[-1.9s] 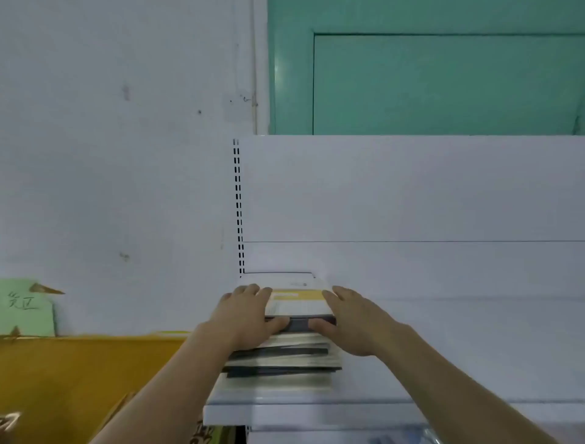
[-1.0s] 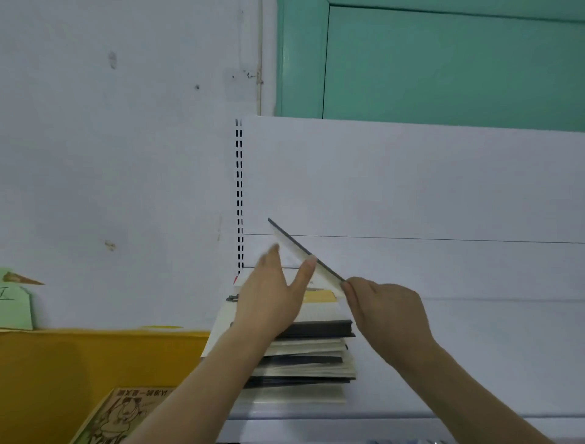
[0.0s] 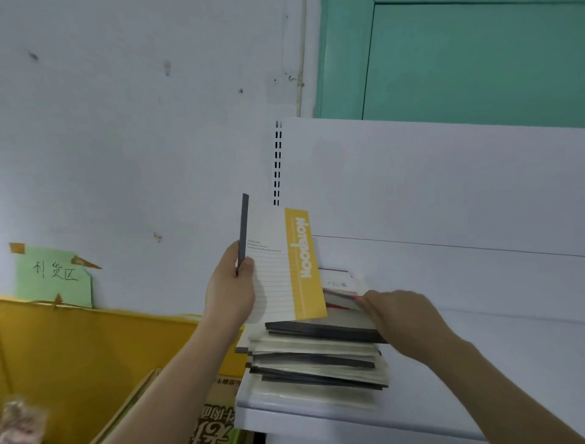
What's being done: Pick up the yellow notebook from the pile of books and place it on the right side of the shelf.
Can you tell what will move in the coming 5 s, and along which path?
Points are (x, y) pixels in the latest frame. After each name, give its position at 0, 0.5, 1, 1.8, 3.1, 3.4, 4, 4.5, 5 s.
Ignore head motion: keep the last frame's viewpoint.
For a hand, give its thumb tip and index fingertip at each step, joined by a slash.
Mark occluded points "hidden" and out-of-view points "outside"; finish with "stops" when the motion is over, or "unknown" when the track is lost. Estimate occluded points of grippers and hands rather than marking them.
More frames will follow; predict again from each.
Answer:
yellow-striped notebooks: (282, 263) (332, 253) (373, 268) outside outside outside outside outside outside
left hand: (245, 255)/(253, 238) (303, 249)/(315, 235) (342, 266)/(346, 248) outside outside outside outside outside outside
right hand: (361, 297)/(371, 305) (328, 284)/(328, 276) (376, 314)/(420, 260) outside outside outside outside outside outside

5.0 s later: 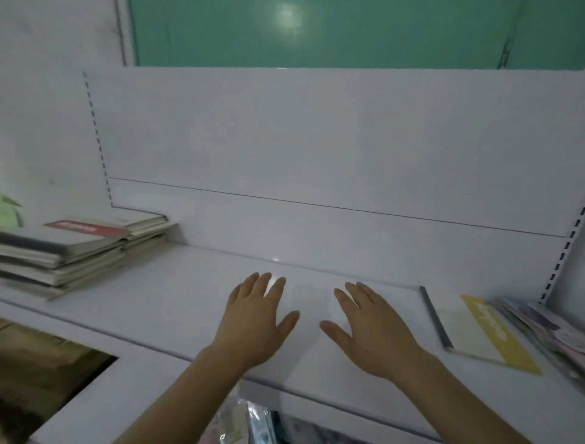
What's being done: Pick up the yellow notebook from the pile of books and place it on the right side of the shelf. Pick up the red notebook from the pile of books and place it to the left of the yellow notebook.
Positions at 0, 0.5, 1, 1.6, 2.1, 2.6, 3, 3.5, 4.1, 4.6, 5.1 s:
red-striped notebooks: (64, 235) (64, 235) (64, 235) (18, 222) outside outside outside outside (81, 246) (282, 319) (363, 300)
left hand: (298, 306)/(282, 269) (50, 298)/(47, 268) (21, 246)/(18, 223) (7, 222)/(37, 216) outside/(8, 201) outside outside outside (74, 248)/(78, 210) (251, 384)/(277, 292) (348, 335)/(352, 293)
right hand: (326, 320)/(337, 281) (86, 308)/(126, 268) (40, 244)/(76, 220) (34, 228)/(47, 238) outside (18, 250)/(47, 233) (28, 197)/(44, 200) outside (45, 310)/(108, 256) (248, 385)/(333, 323) (357, 338)/(394, 303)

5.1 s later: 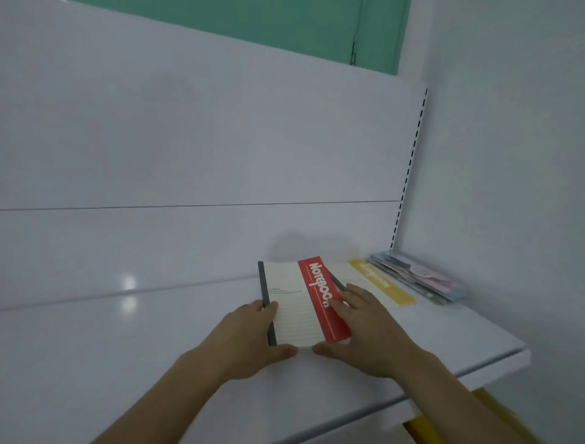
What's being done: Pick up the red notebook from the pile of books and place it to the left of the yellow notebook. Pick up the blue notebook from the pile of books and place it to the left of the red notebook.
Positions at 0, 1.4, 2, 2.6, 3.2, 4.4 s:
left hand: (300, 344)/(283, 297) (297, 323)/(283, 324) (234, 345)/(201, 302) unknown
right hand: (312, 344)/(326, 291) (329, 316)/(328, 306) (279, 357)/(267, 300) unknown

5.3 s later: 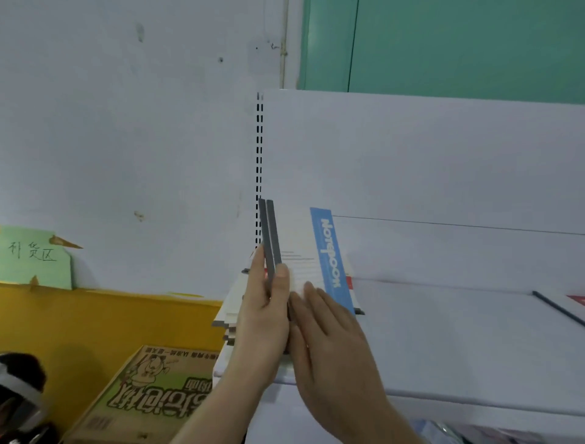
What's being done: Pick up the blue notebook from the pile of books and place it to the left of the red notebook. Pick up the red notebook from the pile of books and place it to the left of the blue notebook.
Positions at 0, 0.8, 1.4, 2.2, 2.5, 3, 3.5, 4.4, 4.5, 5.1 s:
blue-striped notebooks: (306, 259) (458, 315) outside (531, 321) (525, 317) (520, 316) (522, 316) (518, 310) stops
left hand: (283, 267)/(274, 236) (427, 306)/(415, 267) outside (559, 344)/(520, 332) (552, 336)/(516, 326) (548, 332)/(515, 321) (546, 334)/(516, 326) (504, 316)/(469, 297) (484, 319)/(449, 302) (318, 308)/(290, 287)
right hand: (294, 320)/(292, 297) (481, 398)/(502, 319) outside outside/(571, 324) outside/(569, 329) (579, 335)/(573, 331) (582, 334)/(583, 335) (569, 335)/(521, 299) (537, 340)/(496, 302) (351, 313)/(342, 282)

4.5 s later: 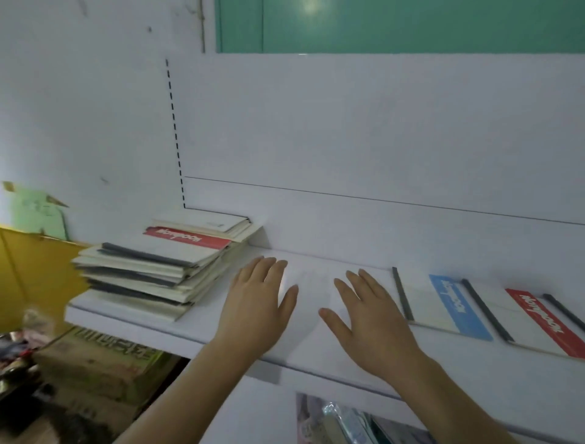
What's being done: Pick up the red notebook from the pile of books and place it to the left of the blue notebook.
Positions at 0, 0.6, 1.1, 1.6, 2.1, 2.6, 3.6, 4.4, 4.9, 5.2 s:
red-striped notebooks: (167, 245) (167, 245) (167, 243) (144, 218) (129, 230) (130, 227) (264, 259) (561, 369) (542, 324) (511, 323)
left hand: (294, 284)/(282, 267) (142, 257)/(137, 238) (133, 242)/(140, 245) (103, 223)/(120, 214) (65, 226)/(71, 212) (64, 220)/(71, 202) (194, 254)/(197, 213) outside/(525, 331) (551, 361)/(520, 302) (538, 353)/(500, 309)
right hand: (326, 307)/(336, 273) (158, 261)/(186, 238) (155, 248)/(170, 264) (84, 254)/(107, 241) (152, 262)/(167, 261) (91, 218)/(115, 229) (173, 321)/(237, 253) outside (579, 364)/outside (566, 354)/(565, 319)

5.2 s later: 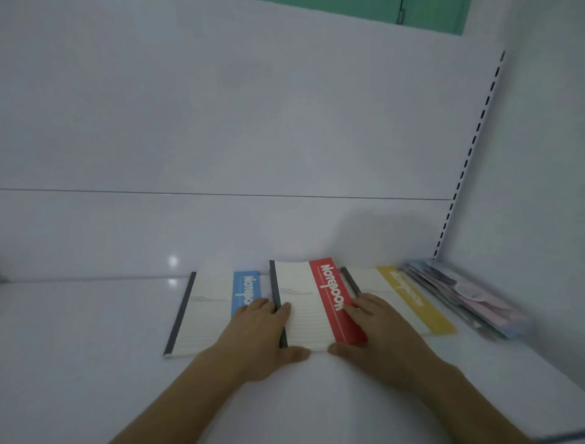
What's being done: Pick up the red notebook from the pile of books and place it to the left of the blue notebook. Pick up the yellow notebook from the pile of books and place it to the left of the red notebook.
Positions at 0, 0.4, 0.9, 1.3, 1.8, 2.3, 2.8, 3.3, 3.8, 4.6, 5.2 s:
red-striped notebooks: (315, 305) (311, 304) (312, 303) (312, 303) (302, 294) stops
left hand: (310, 347)/(289, 301) (308, 342)/(285, 319) (305, 338)/(284, 326) (313, 332)/(290, 290) (154, 355)/(139, 320) outside outside outside outside outside outside
right hand: (327, 344)/(340, 298) (333, 337)/(341, 316) (335, 334)/(341, 319) (336, 332)/(340, 296) (196, 395)/(221, 302) unknown

